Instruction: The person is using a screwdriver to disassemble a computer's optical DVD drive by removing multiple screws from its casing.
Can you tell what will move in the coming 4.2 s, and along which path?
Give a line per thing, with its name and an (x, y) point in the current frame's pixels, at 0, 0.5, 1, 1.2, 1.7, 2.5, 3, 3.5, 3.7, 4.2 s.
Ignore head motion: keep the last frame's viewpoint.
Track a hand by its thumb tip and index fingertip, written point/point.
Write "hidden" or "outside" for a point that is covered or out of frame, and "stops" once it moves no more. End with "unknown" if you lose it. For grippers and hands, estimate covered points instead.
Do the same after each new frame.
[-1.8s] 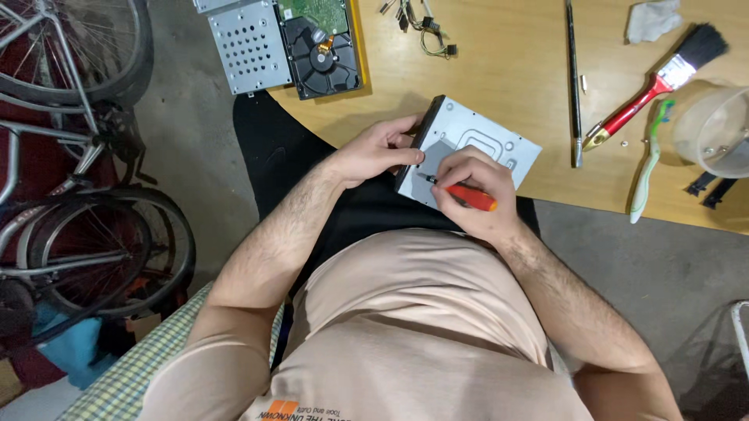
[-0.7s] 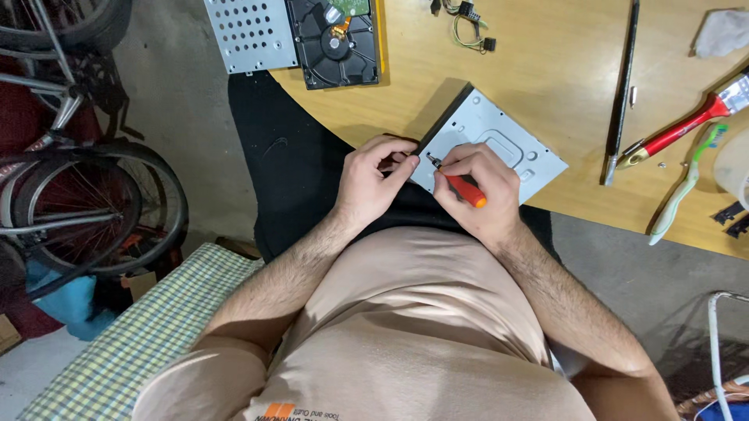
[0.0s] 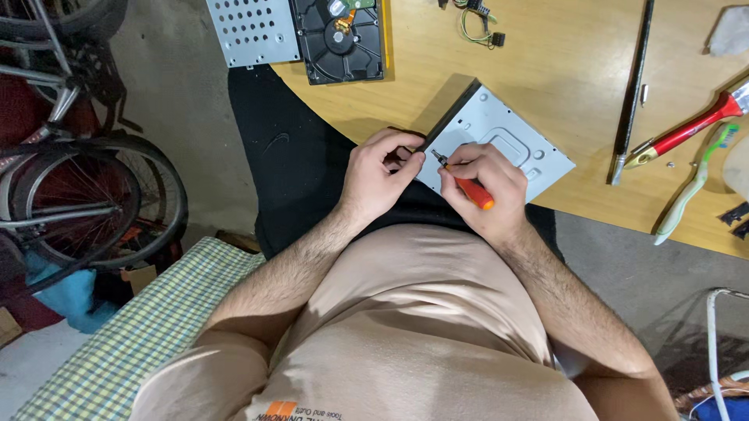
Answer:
red and orange screwdriver: (469, 187) (464, 190) (457, 193) (463, 188) (465, 183) (457, 180) (519, 128) (520, 150) (515, 151) (515, 154)
left hand: (418, 155)/(420, 137) (427, 149)/(424, 136) (419, 144)/(419, 132) (420, 144)/(419, 133) (419, 143)/(420, 133) (415, 144)/(415, 131) (416, 130)/(440, 90) (454, 125)/(473, 103) (453, 123)/(467, 107) (456, 123)/(465, 106)
right hand: (442, 168)/(451, 174) (437, 167)/(447, 177) (436, 167)/(442, 176) (438, 167)/(447, 172) (438, 166)/(449, 169) (433, 167)/(448, 170) (484, 108)/(501, 101) (477, 134)/(498, 133) (479, 134)/(498, 140) (483, 133)/(497, 141)

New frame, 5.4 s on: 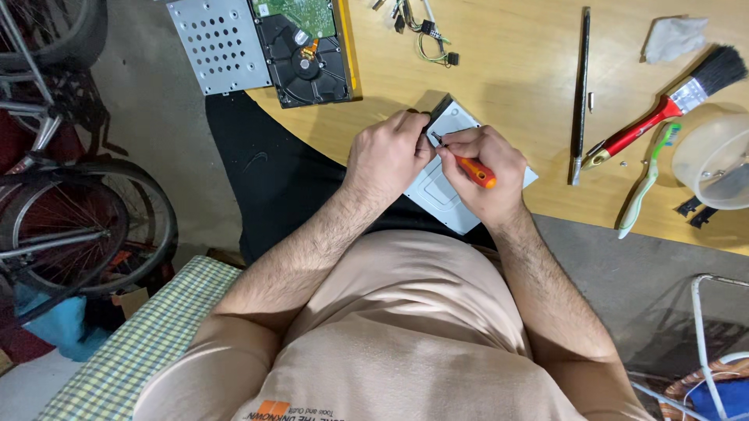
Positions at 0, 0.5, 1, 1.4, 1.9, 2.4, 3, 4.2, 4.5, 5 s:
silver optical DVD drive: (463, 164) (464, 164) (462, 166) (459, 166) (455, 173) (449, 171) (459, 192) (427, 222) (450, 239) (456, 232)
red and orange screwdriver: (469, 167) (463, 172) (470, 169) (460, 173) (548, 191) (536, 197) (537, 273) (442, 249) (456, 255) (463, 257)
left hand: (418, 138)/(425, 123) (415, 138)/(425, 119) (417, 135)/(421, 113) (416, 134)/(419, 112) (393, 124)/(401, 111) (379, 170)/(387, 158) (394, 172)/(389, 151) (379, 205)/(406, 176) (402, 230)/(415, 196) (403, 223)/(429, 201)
right hand: (442, 148)/(452, 154) (437, 149)/(444, 156) (443, 152)/(452, 156) (434, 151)/(444, 158) (535, 162)/(530, 146) (522, 175)/(520, 173) (516, 257)/(504, 241) (403, 227)/(418, 231) (418, 236)/(432, 237) (429, 237)/(441, 241)

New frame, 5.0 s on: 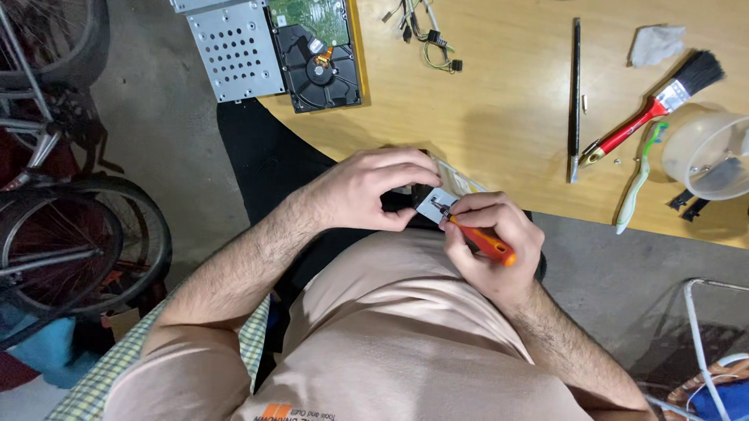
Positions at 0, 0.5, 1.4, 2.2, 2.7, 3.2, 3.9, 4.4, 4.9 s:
silver optical DVD drive: (470, 215) (468, 210) (467, 207) (468, 207) (470, 210) (478, 223) (485, 192) (474, 183) (462, 189)
red and orange screwdriver: (480, 237) (483, 239) (475, 240) (474, 247) (474, 247) (607, 284) (517, 263) (543, 248) (501, 172)
left hand: (417, 210)/(444, 186) (413, 206)/(442, 183) (411, 204)/(439, 182) (410, 205)/(438, 182) (409, 207)/(438, 183) (403, 201)/(398, 156) (425, 194)/(412, 163) (407, 193)/(411, 166) (397, 208)/(411, 180)
right hand: (445, 220)/(458, 223) (446, 221)/(458, 223) (440, 217)/(451, 220) (444, 221)/(454, 225) (441, 220)/(451, 224) (588, 265)/(578, 249) (491, 249)/(494, 245) (502, 249)/(516, 220) (478, 161)/(489, 147)

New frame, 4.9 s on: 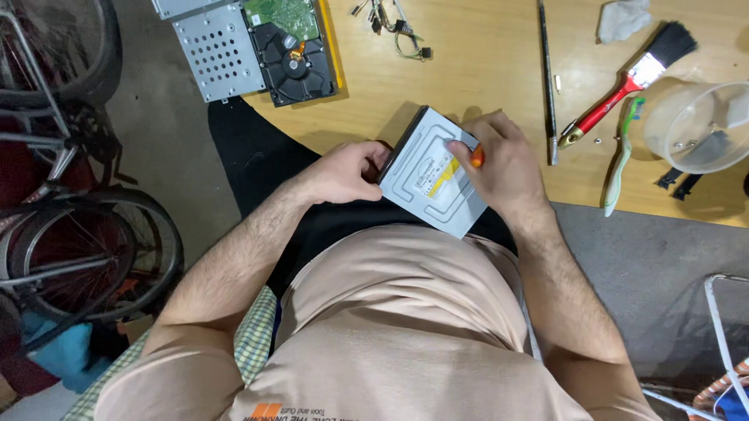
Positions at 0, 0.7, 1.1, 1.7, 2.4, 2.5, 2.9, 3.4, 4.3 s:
silver optical DVD drive: (440, 172) (444, 200) (446, 197) (444, 201) stops
red and orange screwdriver: (477, 152) (479, 215) (476, 219) (472, 218) (471, 221) (479, 229) (456, 231) (453, 222) (522, 213)
left hand: (377, 193)/(392, 167) (402, 200)/(412, 158) (404, 201)/(413, 172) (395, 207)/(403, 179) (396, 203)/(403, 182) (396, 204)/(404, 181) (395, 206)/(402, 183) (392, 206)/(403, 183) (392, 213)/(406, 176)
right hand: (454, 143)/(464, 129) (438, 209)/(447, 169) (440, 209)/(445, 178) (433, 215)/(443, 185) (431, 217)/(444, 187) (435, 229)/(451, 192) (420, 229)/(431, 219) (417, 215)/(432, 215) (509, 208)/(514, 193)

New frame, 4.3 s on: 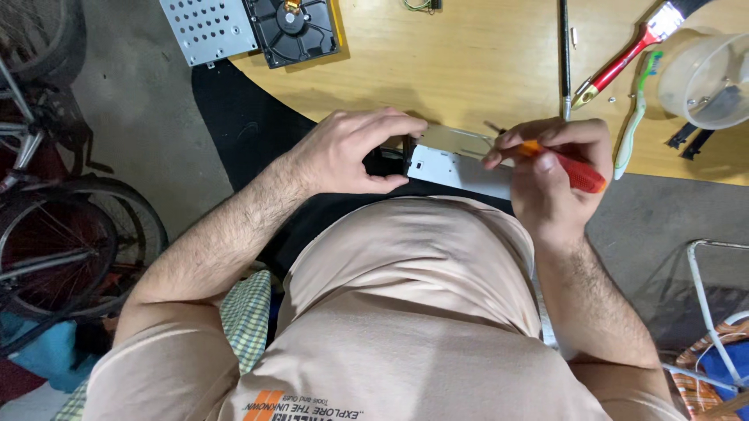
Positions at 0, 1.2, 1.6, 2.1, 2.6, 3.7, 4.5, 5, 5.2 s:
silver optical DVD drive: (466, 164) (444, 148) (443, 148) (450, 146) (451, 174) (455, 177) (448, 169) (479, 237) (464, 209)
red and orange screwdriver: (558, 163) (528, 100) (527, 110) (537, 109) (560, 127) (559, 143) (544, 134) (478, 150) (574, 147)
left hand: (406, 175)/(424, 131) (381, 141)/(400, 88) (387, 140)/(408, 91) (394, 135)/(408, 92) (407, 164)/(409, 126) (371, 147)/(372, 103) (389, 222)/(385, 188) (446, 261)/(471, 231) (447, 216)/(437, 155)
right hand: (545, 157)/(549, 142) (496, 85)/(503, 95) (494, 89)/(502, 106) (500, 82)/(509, 105) (525, 102)/(529, 126) (526, 114)/(537, 143) (522, 106)/(522, 139) (444, 154)/(427, 175) (553, 130)/(532, 140)

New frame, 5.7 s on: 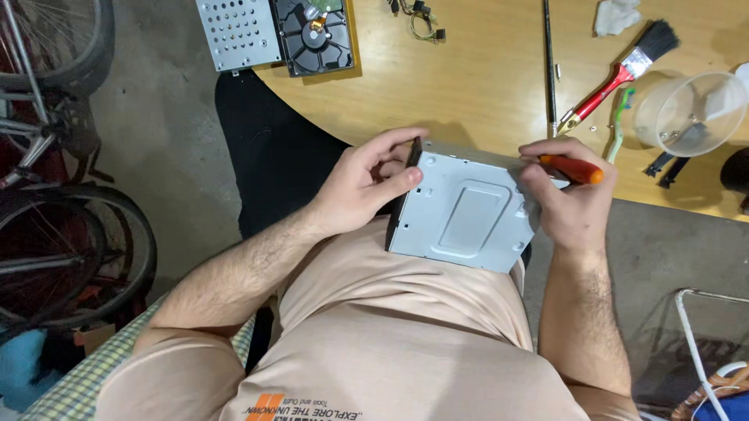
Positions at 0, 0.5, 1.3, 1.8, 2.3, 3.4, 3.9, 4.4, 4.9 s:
silver optical DVD drive: (463, 207) (465, 219) (470, 179) (464, 157) (467, 150) (464, 143) (464, 149) stops
red and orange screwdriver: (566, 167) (587, 214) (536, 212) (483, 163) (473, 168) (469, 171) stops
left hand: (419, 176)/(425, 134) (409, 220)/(414, 168) (410, 188)/(417, 150) (416, 170)/(423, 128) (414, 164)/(422, 131) (413, 159)/(423, 128) (408, 164)/(418, 128) (407, 163)/(416, 131) (406, 164)/(414, 133)
right hand: (520, 162)/(525, 151) (518, 230)/(542, 204) (500, 215)/(513, 185) (441, 163)/(458, 151) (439, 158)/(451, 160) (437, 154)/(447, 160) (435, 159)/(442, 164) stops

